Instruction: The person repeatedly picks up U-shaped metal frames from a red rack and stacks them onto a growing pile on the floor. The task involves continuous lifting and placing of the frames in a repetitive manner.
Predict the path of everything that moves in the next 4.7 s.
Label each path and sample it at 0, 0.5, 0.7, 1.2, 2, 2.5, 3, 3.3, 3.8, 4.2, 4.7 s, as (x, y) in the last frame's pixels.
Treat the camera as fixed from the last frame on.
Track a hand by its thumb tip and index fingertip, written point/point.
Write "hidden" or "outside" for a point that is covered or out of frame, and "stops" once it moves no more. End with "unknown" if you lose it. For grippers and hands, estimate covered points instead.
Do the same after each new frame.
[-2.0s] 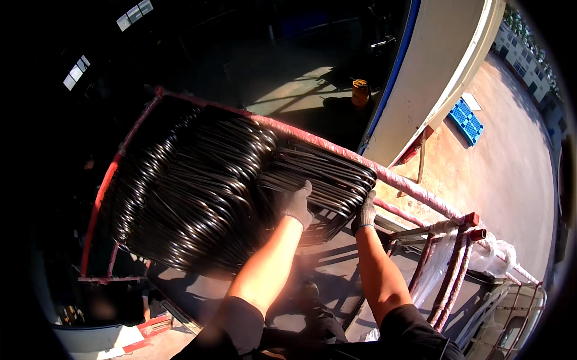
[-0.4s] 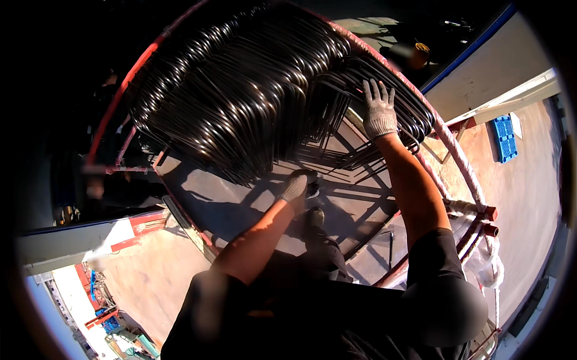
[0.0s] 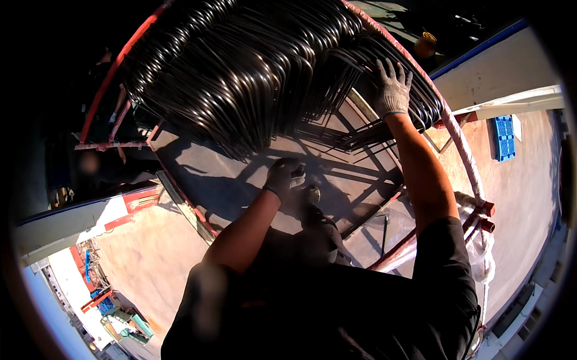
bundle of black U-shaped metal frames: hidden hidden hidden hidden hidden (95, 230) (96, 235) (114, 263) (191, 259) (271, 225) (366, 135)
left hand: (295, 161)/(296, 161) (272, 168)/(275, 172) (249, 191)/(252, 193) (257, 200)/(260, 200) (129, 236)/(128, 236) (77, 237)/(78, 240) (88, 248)/(100, 238) (88, 253)/(92, 232) (155, 244)/(156, 229) (235, 195)/(238, 185) (345, 90)/(345, 90)
right hand: (383, 86)/(379, 59) (386, 102)/(408, 81) (396, 139)/(421, 140) (386, 137)/(389, 141) (247, 190)/(252, 196) (98, 223)/(101, 218) (94, 245)/(94, 246) (114, 271)/(117, 270) (220, 291)/(211, 257) (298, 253)/(337, 239) (378, 166)/(407, 159)

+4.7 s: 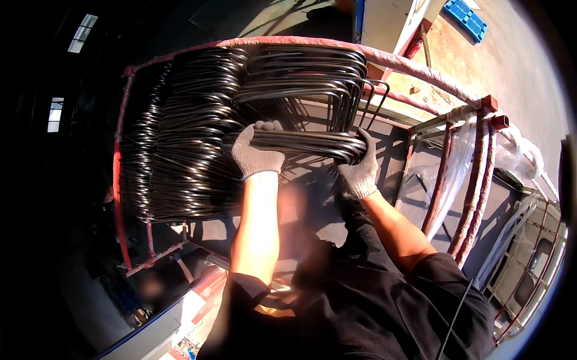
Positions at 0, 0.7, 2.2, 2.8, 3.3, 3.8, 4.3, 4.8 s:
bundle of black U-shaped metal frames: (302, 144) (292, 113) hidden hidden hidden hidden hidden hidden
bundle of black U-shaped metal frames: hidden hidden hidden hidden (184, 324) (180, 347) (213, 332) (261, 271)
left hand: (254, 126)/(255, 126) (262, 108)/(267, 102) (214, 298)/(213, 294) (224, 341)/(225, 338) outside/(206, 358) (172, 353)/(164, 335) (197, 336)/(191, 322) (220, 279)/(220, 256)
right hand: (338, 157)/(361, 129) (346, 100)/(332, 98) (242, 232)/(247, 235) (178, 307)/(181, 305) (185, 328)/(184, 327) (187, 348)/(191, 350) (253, 345)/(239, 326) (307, 284)/(313, 247)

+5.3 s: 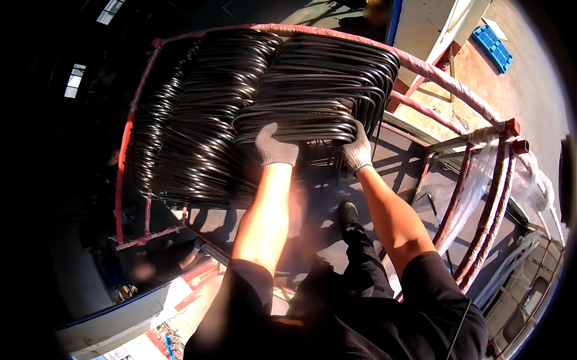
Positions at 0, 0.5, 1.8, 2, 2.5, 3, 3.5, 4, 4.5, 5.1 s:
bundle of black U-shaped metal frames: hidden hidden hidden hidden hidden hidden (141, 272) (141, 291) (144, 317) (174, 324)
left hand: (274, 124)/(277, 113) (281, 129)/(285, 120) (202, 270)/(203, 267) (188, 288)/(188, 285) (180, 292)/(181, 289) (172, 307)/(176, 306) (167, 316)/(170, 315) (164, 318)/(165, 317) (140, 323)/(145, 312) (160, 318)/(169, 308)
right hand: (341, 138)/(346, 121) (334, 137)/(352, 124) (292, 199)/(300, 194) (259, 217)/(262, 210) (184, 247)/(187, 242) (136, 263)/(138, 261) (131, 261)/(135, 263) (129, 278)/(132, 283) (136, 315)/(137, 315) (152, 324)/(154, 308)

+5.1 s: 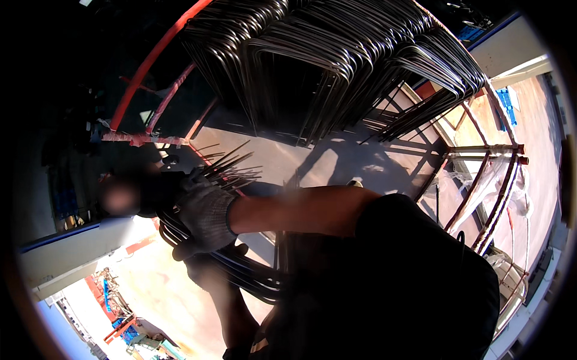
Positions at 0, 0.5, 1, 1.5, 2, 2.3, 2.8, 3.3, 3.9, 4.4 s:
bundle of black U-shaped metal frames: (221, 256) (308, 225) (386, 185) (419, 117) (426, 100) (426, 102) (422, 96) (420, 103) (421, 93) (421, 86)
left hand: (185, 245)/(200, 228) (302, 208)/(303, 179) (404, 172)/(398, 157) (430, 103)/(427, 94) (419, 93)/(415, 85) (422, 104)/(419, 87) (405, 97)/(408, 87) (397, 89)/(400, 84) (400, 88)/(403, 86) (400, 89)/(404, 88)
right hand: (182, 254)/(185, 221) (359, 199)/(360, 193) (413, 184)/(404, 186) (431, 131)/(425, 129) (445, 88)/(451, 74) (455, 94)/(460, 81) (446, 120)/(459, 101) (446, 120)/(459, 105) (454, 112)/(459, 89) (454, 104)/(460, 85)

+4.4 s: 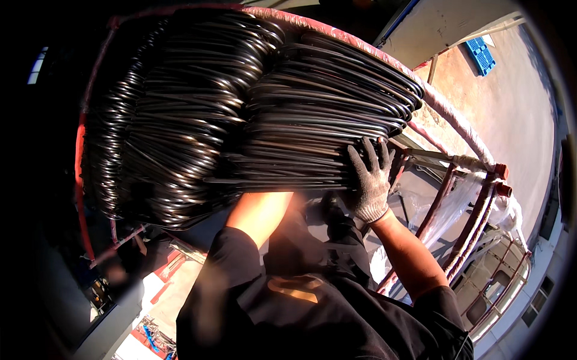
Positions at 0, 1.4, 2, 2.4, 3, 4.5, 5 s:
bundle of black U-shaped metal frames: (284, 169) (295, 165) hidden hidden hidden hidden hidden
bundle of black U-shaped metal frames: hidden hidden hidden hidden hidden (152, 312) (163, 341)
left hand: (264, 175)/(274, 164) (276, 168)/(284, 164) (263, 200)/(283, 187) (259, 247)/(263, 243) (240, 271)/(243, 267) (151, 313)/(156, 306) (149, 339)/(141, 329)
right hand: (343, 182)/(351, 148) (378, 120)/(367, 122) (372, 202)/(394, 187) (308, 182)/(303, 170) (272, 180)/(258, 161) (157, 325)/(162, 328) (181, 353)/(177, 348)

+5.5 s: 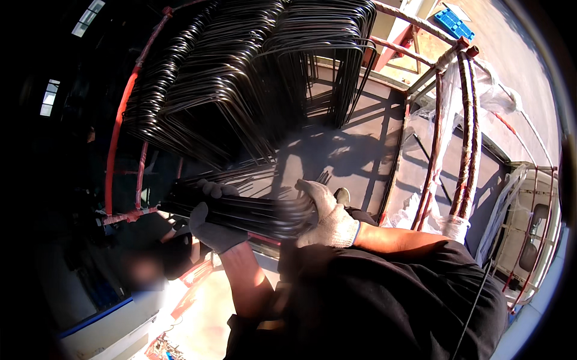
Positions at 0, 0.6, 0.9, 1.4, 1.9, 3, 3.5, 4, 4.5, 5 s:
bundle of black U-shaped metal frames: (248, 214) (365, 117) (412, 99) (435, 67) (427, 42) (420, 27) (421, 34) (414, 30) (418, 25) (418, 25)
single black U-shaped metal frame: hidden hidden hidden hidden hidden hidden hidden (345, 167) (341, 75) (322, 37)
left hand: (204, 209)/(198, 182) (366, 106)/(363, 89) (414, 88)/(412, 78) (427, 54)/(429, 51) (420, 29)/(420, 27) (418, 17)/(416, 12) (424, 34)/(425, 34) (332, 153)/(325, 152) (295, 62)/(301, 61) (289, 48)/(294, 50)
right hand: (302, 239)/(303, 182) (393, 152)/(421, 136) (433, 130)/(446, 123) (452, 91)/(461, 85) (443, 64)/(449, 58) (437, 47)/(442, 44) (440, 52)/(448, 40) (430, 48)/(433, 30) (370, 107)/(363, 72) (340, 49)/(340, 28)

